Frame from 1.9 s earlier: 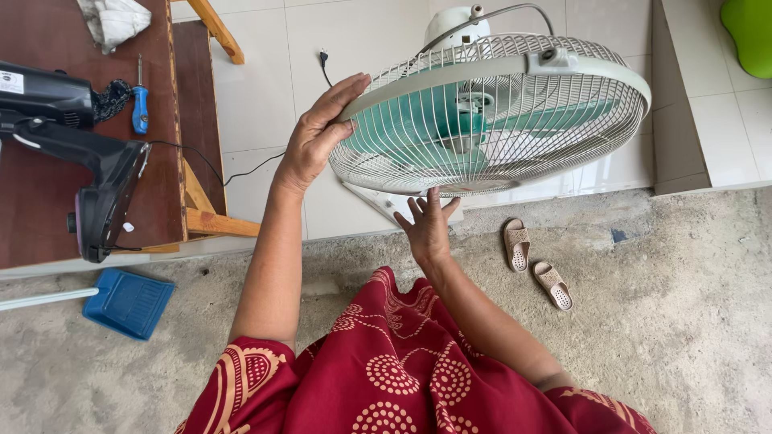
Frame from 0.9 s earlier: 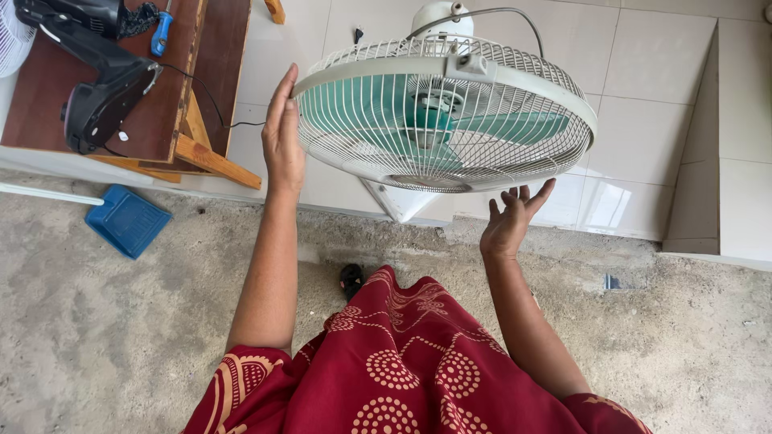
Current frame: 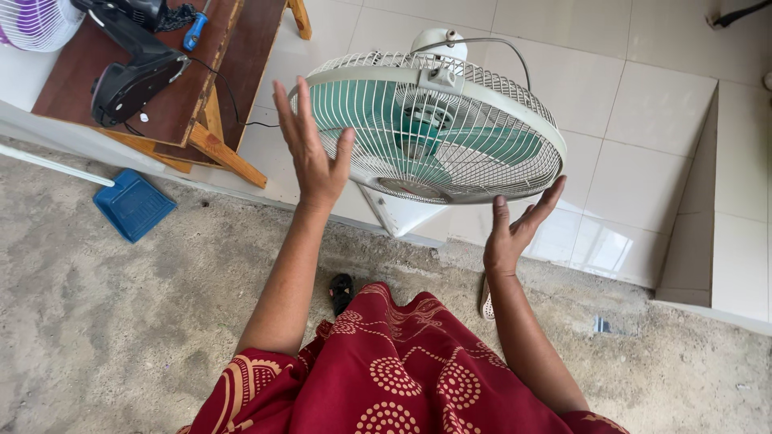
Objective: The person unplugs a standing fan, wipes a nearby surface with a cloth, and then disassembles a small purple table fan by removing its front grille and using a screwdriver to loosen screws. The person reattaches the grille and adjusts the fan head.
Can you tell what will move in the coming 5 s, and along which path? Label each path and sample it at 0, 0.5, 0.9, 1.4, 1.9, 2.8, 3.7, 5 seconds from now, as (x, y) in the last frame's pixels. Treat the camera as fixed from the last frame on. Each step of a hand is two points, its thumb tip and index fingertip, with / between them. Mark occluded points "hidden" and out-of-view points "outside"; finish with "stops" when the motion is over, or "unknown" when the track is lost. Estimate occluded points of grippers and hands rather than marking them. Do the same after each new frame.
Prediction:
purple and black table fan: (90, 22) (90, 22) (90, 22) (90, 22) (90, 22) (90, 22) (90, 22) (21, 57)
blue-handled screwdriver: (197, 27) (197, 27) (197, 27) (197, 27) (197, 27) (197, 27) (197, 27) (189, 119)
left hand: (351, 127)/(300, 81) (359, 155)/(311, 103) (349, 191)/(306, 146) (294, 225)/(264, 187) (260, 265)/(256, 238) (171, 211)/(160, 198) (130, 122)/(86, 96) (105, 158)/(84, 147)
right hand: (497, 195)/(565, 179) (449, 196)/(506, 176) (414, 215)/(429, 194) (349, 239)/(341, 224) (298, 270)/(288, 254) (247, 139)/(264, 130) (249, 115)/(260, 101) (222, 132)/(234, 130)

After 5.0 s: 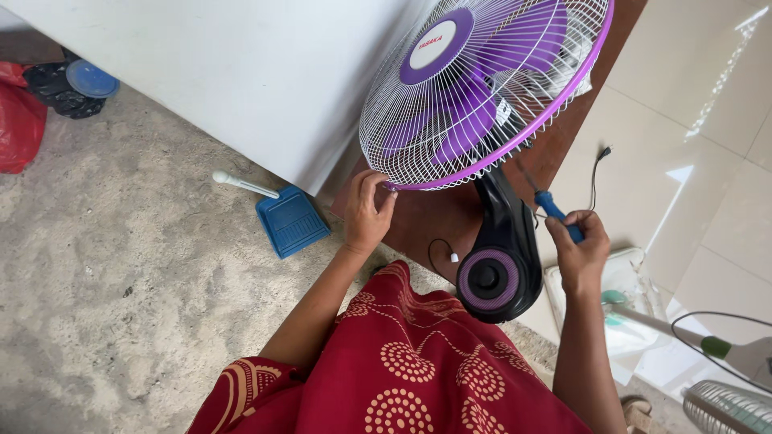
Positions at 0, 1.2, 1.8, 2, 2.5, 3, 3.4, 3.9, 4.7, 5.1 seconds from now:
blue-handled screwdriver: (546, 203) (439, 229) (438, 227) (442, 225) (438, 221) stops
left hand: (394, 193)/(383, 176) (404, 202)/(400, 193) (404, 201)/(400, 192) (404, 202)/(400, 192) (405, 202)/(401, 194) (404, 200)/(401, 191) (404, 201)/(402, 193) (404, 202)/(401, 196) (401, 198)/(397, 193) (397, 198)/(395, 191)
right hand: (551, 218)/(565, 221) (465, 244)/(471, 229) (465, 244)/(470, 226) (468, 242)/(475, 226) (456, 235)/(469, 208) (454, 226)/(461, 210) (461, 220)/(467, 204) (452, 251)/(460, 221) (477, 230)/(458, 216) (458, 235)/(454, 217)

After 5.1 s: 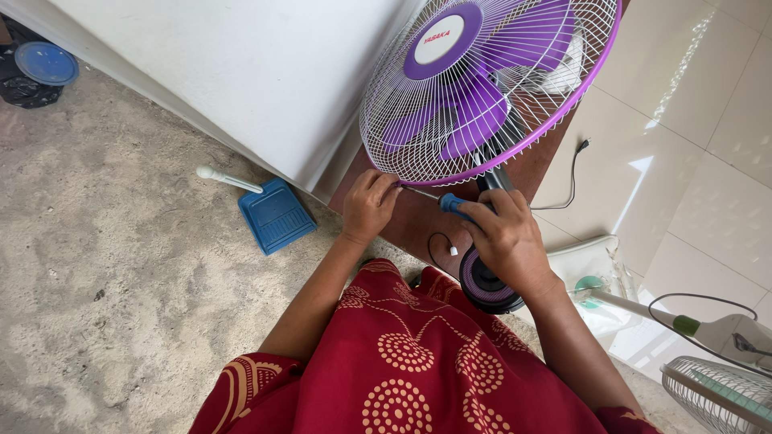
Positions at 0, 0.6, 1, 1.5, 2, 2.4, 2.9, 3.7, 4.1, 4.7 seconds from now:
blue-handled screwdriver: (451, 204) (447, 206) (443, 200) (447, 195) (446, 200) (444, 194) (443, 194) (447, 191) (439, 196) (439, 192)
right hand: (464, 222)/(462, 202) (456, 229)/(464, 201) (456, 220)/(461, 192) (456, 219)/(469, 197) (460, 214)/(463, 198) (451, 204)/(472, 181) (458, 211)/(457, 190) (464, 203)/(480, 181) (458, 212)/(456, 198) (461, 209)/(460, 181)

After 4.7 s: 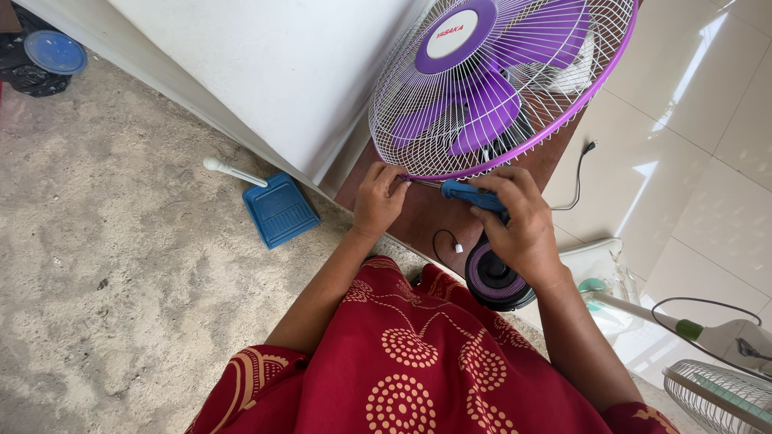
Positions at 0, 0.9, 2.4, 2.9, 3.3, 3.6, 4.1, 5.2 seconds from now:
right hand: (475, 207)/(477, 179) (465, 211)/(476, 186) (476, 202)/(489, 181) (480, 214)/(475, 195) (478, 210)/(488, 188) (480, 196)/(489, 185) (483, 213)/(485, 190) (482, 214)/(486, 195)

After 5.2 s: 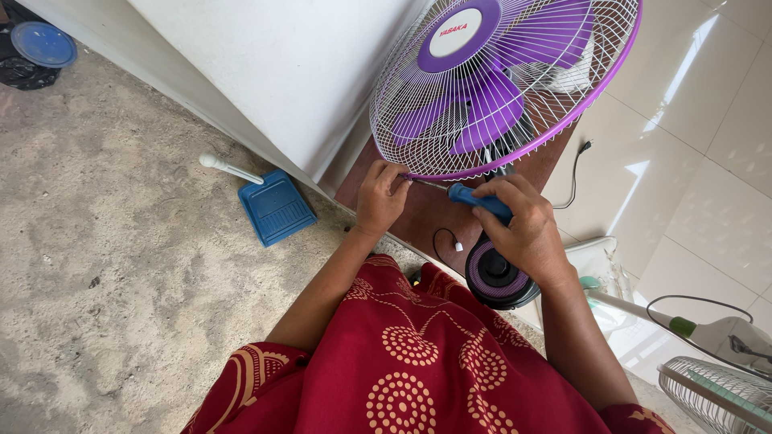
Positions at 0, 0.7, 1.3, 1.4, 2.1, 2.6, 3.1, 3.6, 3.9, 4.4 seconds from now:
purple and black table fan: (498, 89) (498, 94) (488, 89) (485, 88) (491, 91) (485, 100) (461, 102) (459, 92) (457, 86) (449, 85)
blue-handled screwdriver: (460, 193) (460, 190) (447, 197) (444, 201) (455, 196) (436, 222) (407, 204) (402, 196) (483, 199) (495, 165)
left hand: (407, 180)/(407, 168) (404, 183)/(403, 172) (381, 168)/(380, 161) (381, 168)/(379, 162) (383, 159)/(379, 157) (381, 156)/(381, 158) (362, 154)/(367, 158) (354, 136)/(359, 131) (348, 99)/(355, 112) (340, 83)/(360, 99)
right hand: (476, 210)/(480, 191) (477, 202)/(492, 183) (468, 218)/(469, 199) (460, 217)/(464, 198) (475, 214)/(481, 198) (441, 229)/(448, 210) (418, 215)/(422, 205) (408, 208)/(419, 192) (496, 215)/(493, 203) (481, 181)/(486, 189)

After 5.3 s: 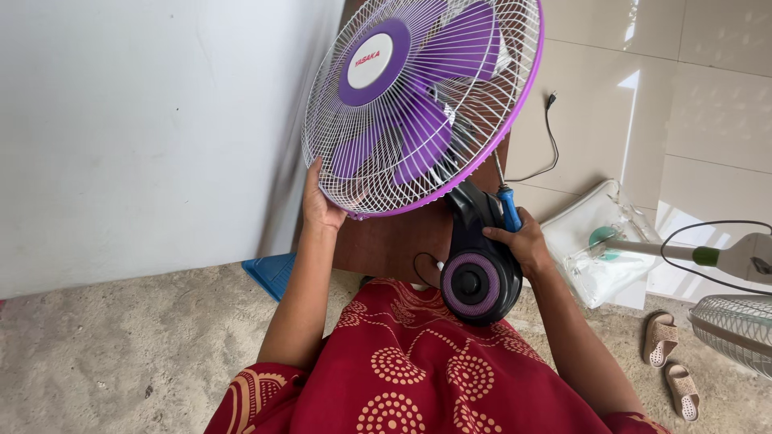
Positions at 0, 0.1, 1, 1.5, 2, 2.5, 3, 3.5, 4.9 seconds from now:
purple and black table fan: (425, 115) (431, 112) (438, 103) (443, 100) (432, 102) (446, 82) (439, 73) (426, 77) (430, 68)
blue-handled screwdriver: (507, 199) (510, 202) (515, 215) (495, 214) (522, 201) (510, 193) (511, 189) (510, 186) (503, 170)
left hand: (317, 157)/(335, 151) (321, 150)/(337, 146) (320, 118)/(331, 120) (327, 109)/(324, 95) (324, 132)/(305, 119) (334, 98)/(322, 98) (335, 77)/(327, 88) (324, 78)/(337, 96) (397, 136)/(363, 74)
right hand: (485, 232)/(498, 215) (489, 232)/(503, 220) (481, 237)/(495, 229) (464, 229)/(478, 220) (487, 215)/(499, 208) (480, 217)/(493, 207) (481, 217)/(495, 206) (482, 216)/(496, 204) (484, 202)/(497, 192)

